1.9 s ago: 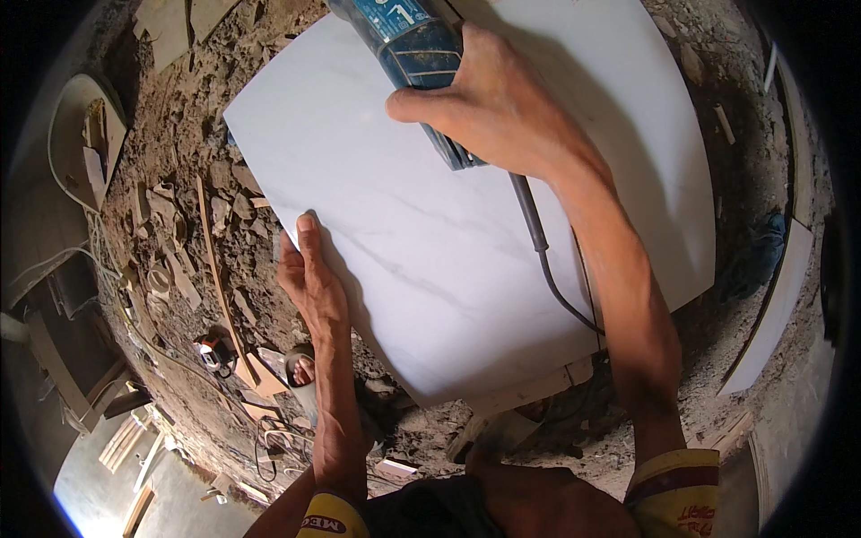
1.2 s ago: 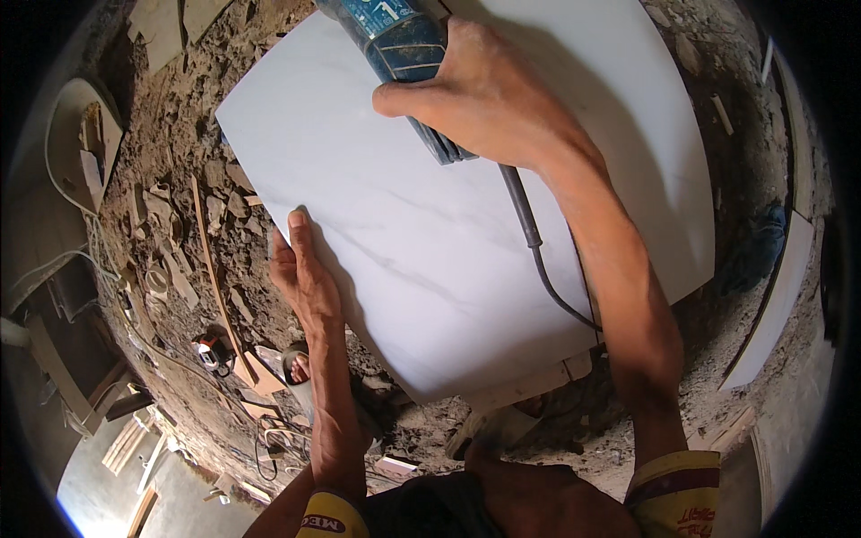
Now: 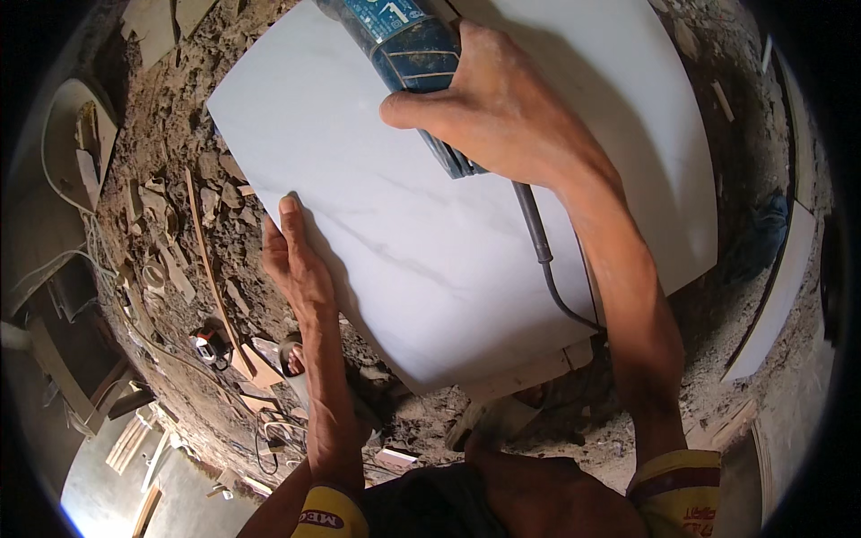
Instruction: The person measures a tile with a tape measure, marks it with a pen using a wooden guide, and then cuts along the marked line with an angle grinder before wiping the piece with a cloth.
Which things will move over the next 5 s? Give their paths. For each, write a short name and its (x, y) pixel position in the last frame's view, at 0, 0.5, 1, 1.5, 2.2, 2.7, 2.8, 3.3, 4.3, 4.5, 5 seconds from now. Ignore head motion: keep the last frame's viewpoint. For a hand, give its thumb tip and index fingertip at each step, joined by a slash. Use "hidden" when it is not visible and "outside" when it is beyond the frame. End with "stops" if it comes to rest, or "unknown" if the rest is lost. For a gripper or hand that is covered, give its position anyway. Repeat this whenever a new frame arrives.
blue angle grinder: (406, 48) (426, 53) (415, 57) (424, 74) (432, 87) (439, 88) (441, 91) (452, 102) (461, 123) (467, 133) (469, 135)
right hand: (401, 102)/(452, 127) (402, 128)/(443, 115) (414, 140)/(457, 126) (426, 154)/(470, 153) (433, 175)/(468, 156) (436, 176)/(474, 159) (441, 181)/(478, 175) (462, 193)/(497, 209) (473, 216)/(509, 222) (479, 226)/(512, 210) (475, 234)/(504, 194)

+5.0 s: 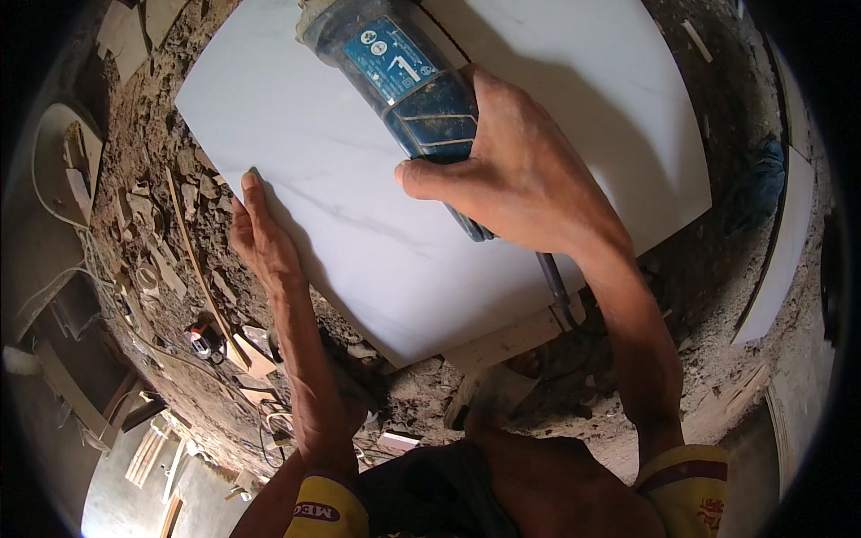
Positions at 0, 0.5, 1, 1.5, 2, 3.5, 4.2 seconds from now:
blue angle grinder: (406, 81) (414, 95) (429, 115) (436, 125) (443, 134) (460, 165) (476, 179)
right hand: (423, 179)/(454, 138) (432, 196)/(462, 148) (450, 217)/(473, 152) (456, 228)/(478, 159) (462, 242)/(487, 171) (480, 267)/(508, 212) (490, 281)/(520, 224)

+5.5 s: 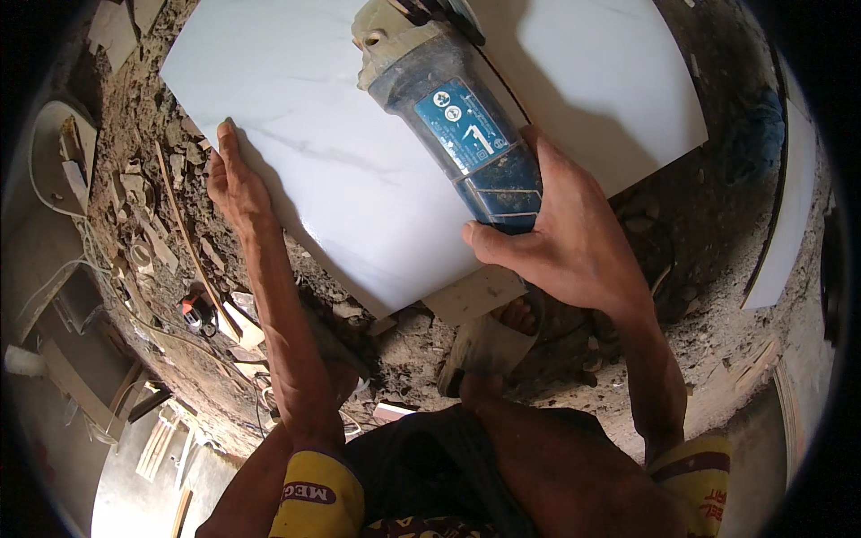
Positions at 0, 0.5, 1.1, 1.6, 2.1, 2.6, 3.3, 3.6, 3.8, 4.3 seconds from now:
blue angle grinder: (460, 126) (475, 144) (486, 158) (486, 159) (500, 180) (514, 197) (517, 208) (528, 225) (521, 212) (535, 240)
right hand: (479, 232)/(506, 172) (488, 251)/(510, 184) (500, 264)/(524, 206) (501, 265)/(525, 209) (512, 283)/(535, 222) (523, 298)/(548, 230) (526, 308)/(551, 239) (534, 326)/(555, 253) (530, 313)/(550, 242) (542, 338)/(566, 266)

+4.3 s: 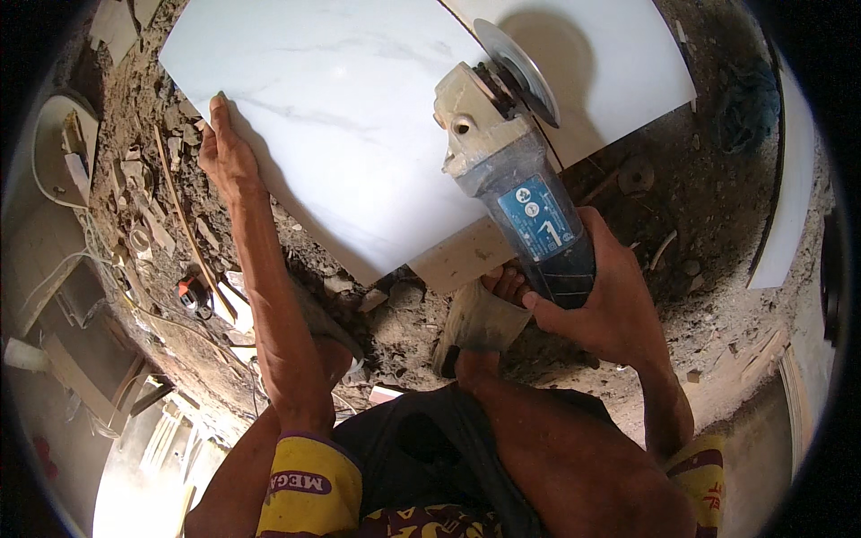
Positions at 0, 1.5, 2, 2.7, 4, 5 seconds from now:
blue angle grinder: (522, 195) (527, 203) (519, 195) (539, 223) (547, 239) (546, 249)
right hand: (534, 298)/(557, 223) (541, 310)/(564, 236) (538, 305)/(559, 230) (547, 329)/(572, 257) (555, 335)/(580, 265) (556, 349)/(583, 276)

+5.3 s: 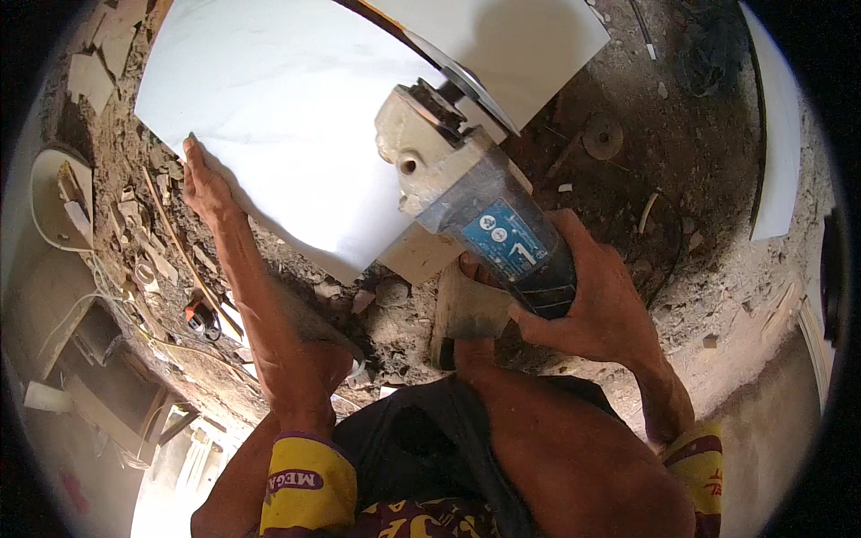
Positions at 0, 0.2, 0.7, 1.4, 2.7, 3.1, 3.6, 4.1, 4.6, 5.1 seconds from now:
blue angle grinder: (478, 204) (475, 198) (473, 184) (479, 183) (524, 227) (609, 201) (642, 157) (634, 173) (699, 218) (700, 227)
wide white marble-look tile piece: (307, 114) (302, 117) (304, 114) (303, 117) (312, 121) (279, 94) stops
left hand: (191, 143)/(201, 139) (191, 143)/(201, 138) (197, 142)/(210, 137) (197, 142)/(208, 138) (193, 142)/(203, 135) (185, 158)/(204, 159) (626, 258)/(616, 195) (618, 240)/(615, 194) outside (537, 105)/(520, 106)
right hand: (519, 313)/(537, 231) (515, 305)/(530, 224) (507, 291)/(526, 211) (506, 290)/(526, 202) (541, 328)/(566, 253) (569, 337)/(613, 255) (575, 271)/(625, 219) (564, 267)/(612, 227) (655, 242)/(690, 252) (668, 251)/(699, 262)

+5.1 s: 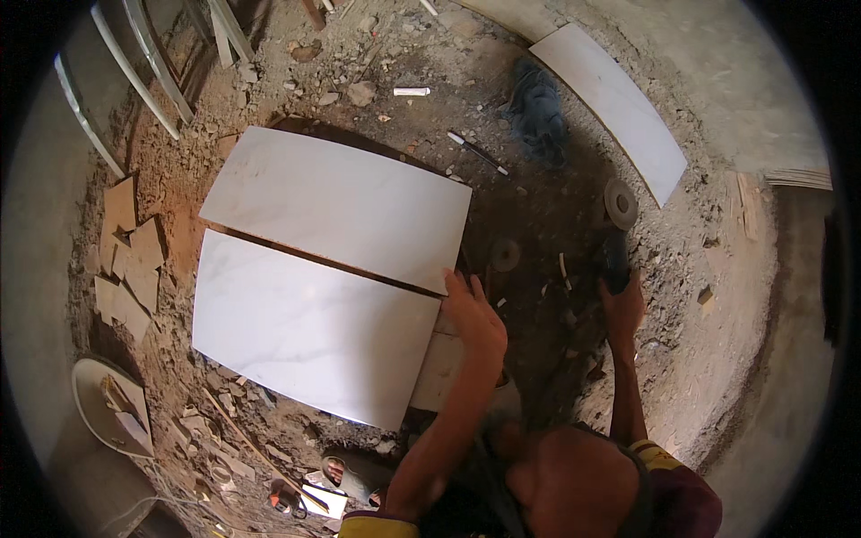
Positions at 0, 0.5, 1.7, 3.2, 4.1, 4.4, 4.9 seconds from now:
blue angle grinder: (616, 242) (603, 247) (593, 271) stops
wide white marble-look tile piece: (312, 327) (312, 327) (312, 327) (325, 329) (313, 358) (312, 353) (269, 342)
narrower white tile offcut: (342, 206) (359, 188) (577, 89) (493, 213) stops
blue cloth: (537, 112) (537, 112) (537, 112) (537, 112) (525, 79) (297, 397) (169, 177)
left hand: (447, 274)/(445, 272) (446, 223)/(443, 215) (570, 259)/(562, 244) (277, 385)/(294, 387) (235, 405)/(250, 395) (234, 406)/(248, 389) (214, 439)/(237, 431)
right hand: (603, 281)/(631, 265) (592, 285)/(624, 267) (673, 158)/(653, 146) (646, 158)/(641, 141) (549, 84)/(543, 64) (300, 412)/(255, 377) (140, 175)/(150, 155)

